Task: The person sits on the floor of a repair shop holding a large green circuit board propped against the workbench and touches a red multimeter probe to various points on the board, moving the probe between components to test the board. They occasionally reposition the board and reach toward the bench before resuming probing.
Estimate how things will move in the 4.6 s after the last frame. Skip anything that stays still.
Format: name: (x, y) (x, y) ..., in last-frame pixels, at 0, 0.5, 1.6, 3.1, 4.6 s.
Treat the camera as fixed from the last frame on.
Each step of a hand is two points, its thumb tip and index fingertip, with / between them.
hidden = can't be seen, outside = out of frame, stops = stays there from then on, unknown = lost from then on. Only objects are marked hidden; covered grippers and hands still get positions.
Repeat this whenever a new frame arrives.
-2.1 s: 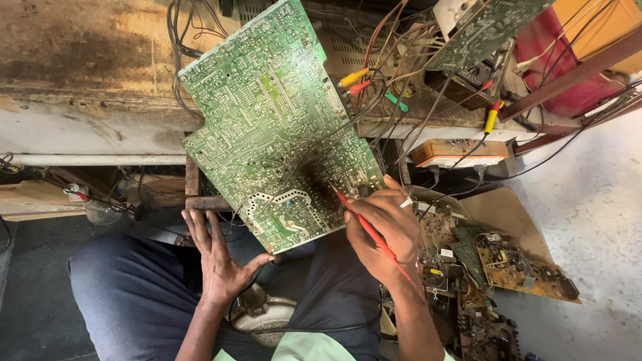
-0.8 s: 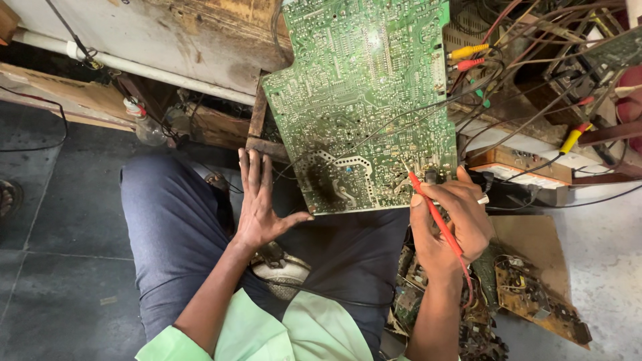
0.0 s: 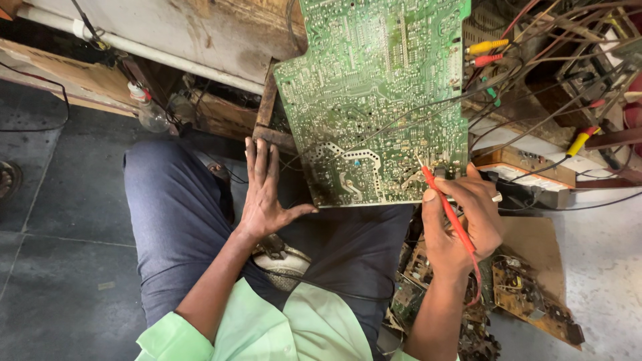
red multimeter probe: (448, 211) (458, 211) (467, 213) (328, 250) (322, 250)
black cable: (397, 119) (397, 119) (397, 119) (397, 119) (352, 55)
left hand: (314, 210)/(272, 145) (314, 209)/(271, 145) (310, 206)/(271, 142) (306, 202)/(269, 141) (218, 51)/(221, 58)
right hand: (429, 188)/(439, 180) (438, 187)/(447, 182) (454, 192)/(465, 185) (314, 247)/(319, 230) (308, 246)/(312, 227)

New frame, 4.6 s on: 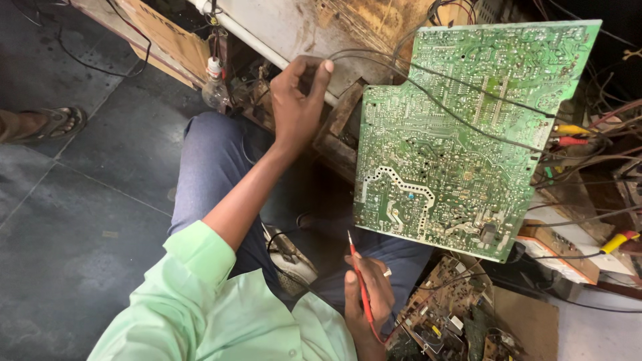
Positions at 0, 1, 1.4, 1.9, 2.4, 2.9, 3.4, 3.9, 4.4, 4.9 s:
red multimeter probe: (360, 280) (347, 262) (340, 250) (321, 232) (292, 205) (298, 189) (306, 187) (308, 182) (314, 181) (318, 187)
left hand: (330, 67)/(326, 73) (315, 177)/(312, 164) (333, 228)/(338, 205) (324, 224)/(329, 194) (312, 185)/(311, 167) (313, 179)/(319, 155) (326, 180)/(323, 162) (330, 178)/(328, 157) (335, 178)/(337, 157) (340, 180)/(342, 161)
right hand: (348, 271)/(355, 253) (335, 253)/(346, 240) (329, 239)/(342, 224) (303, 237)/(325, 213) (300, 265)/(301, 252) (395, 250)/(410, 239) (410, 218)/(418, 211) stops

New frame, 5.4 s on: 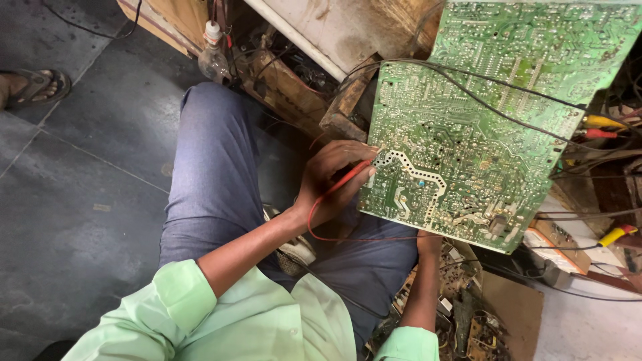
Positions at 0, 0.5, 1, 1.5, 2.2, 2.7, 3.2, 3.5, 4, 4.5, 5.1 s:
red multimeter probe: (347, 178) (352, 181) (358, 189) (358, 188) (349, 196) (363, 183) (358, 176) (359, 178) (360, 178) (353, 177) (349, 179)
left hand: (371, 172)/(372, 156) (376, 173)/(379, 157) (380, 181)/(380, 167) (383, 179)/(384, 164) (372, 178)/(380, 157) (390, 176)/(390, 159) (384, 168)/(387, 152) (386, 169)/(387, 154) (384, 171)/(385, 154) (377, 170)/(378, 153) (374, 170)/(377, 153)
right hand: (424, 211)/(430, 204) (422, 215)/(423, 210) (426, 221)/(434, 211) (460, 275)/(453, 264) unknown

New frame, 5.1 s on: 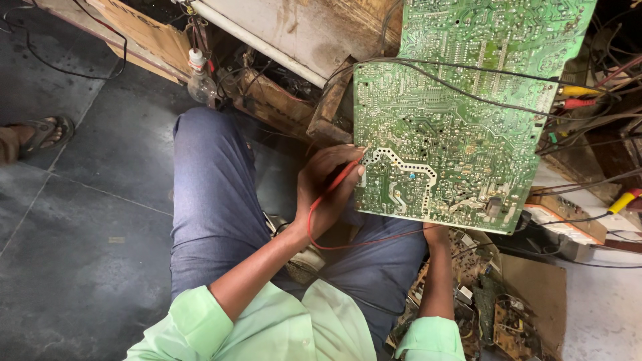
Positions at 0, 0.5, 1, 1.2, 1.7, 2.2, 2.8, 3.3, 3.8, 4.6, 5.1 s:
red multimeter probe: (337, 180) (340, 179) (337, 182) (329, 190) (312, 191) (309, 189) (309, 188) (313, 189) (321, 192) (396, 191) (399, 175)
left hand: (359, 169)/(359, 153) (361, 168)/(360, 151) (359, 175)/(356, 156) (355, 178)/(349, 160) (333, 171)/(328, 157) (330, 170)/(325, 157) (326, 168)/(322, 155) (328, 170)/(327, 157) (343, 174)/(340, 160) (435, 177)/(432, 160) (431, 167)/(427, 152)
right hand: (427, 199)/(429, 188) (428, 199)/(431, 189) (428, 200)/(431, 190) (426, 199)/(429, 188) (427, 199)/(432, 193) (425, 199)/(430, 195) (424, 200)/(429, 199) (424, 200)/(431, 192) (427, 203)/(434, 193) (438, 204)/(445, 194) (439, 205)/(445, 195)

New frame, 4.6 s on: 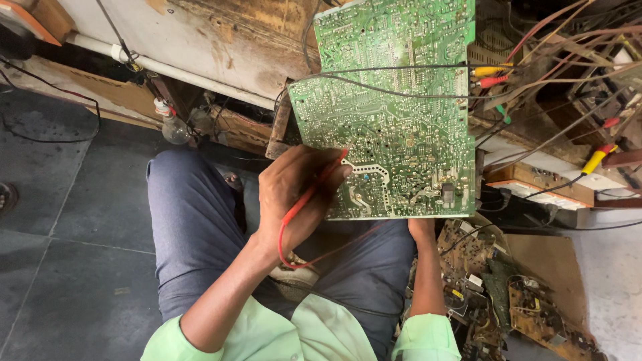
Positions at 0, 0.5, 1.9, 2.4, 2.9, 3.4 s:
red multimeter probe: (311, 191) (319, 175) (480, 187) (460, 147) (462, 145) (464, 131)
left hand: (345, 170)/(338, 154) (347, 161)/(340, 148) (289, 119)/(285, 119) (290, 115)/(286, 117) stops
right hand: (410, 195)/(417, 183) (412, 196)/(417, 184) (479, 195)/(490, 181) (446, 139)/(461, 121) (453, 134)/(460, 110) (457, 139)/(462, 107)

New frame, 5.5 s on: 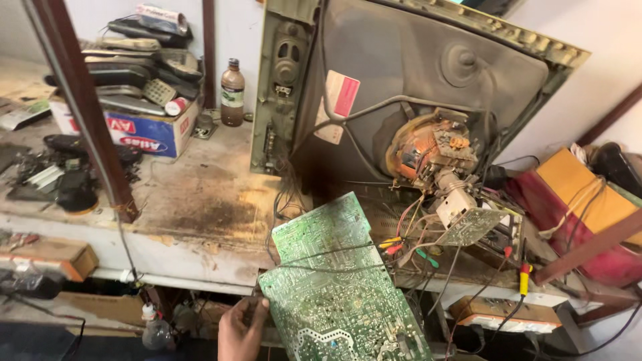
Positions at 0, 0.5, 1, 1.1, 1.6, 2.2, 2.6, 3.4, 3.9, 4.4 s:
left hand: (265, 301)/(264, 306) (265, 301)/(264, 305) (264, 303)/(264, 305) (262, 301)/(262, 303) outside outside outside outside outside outside

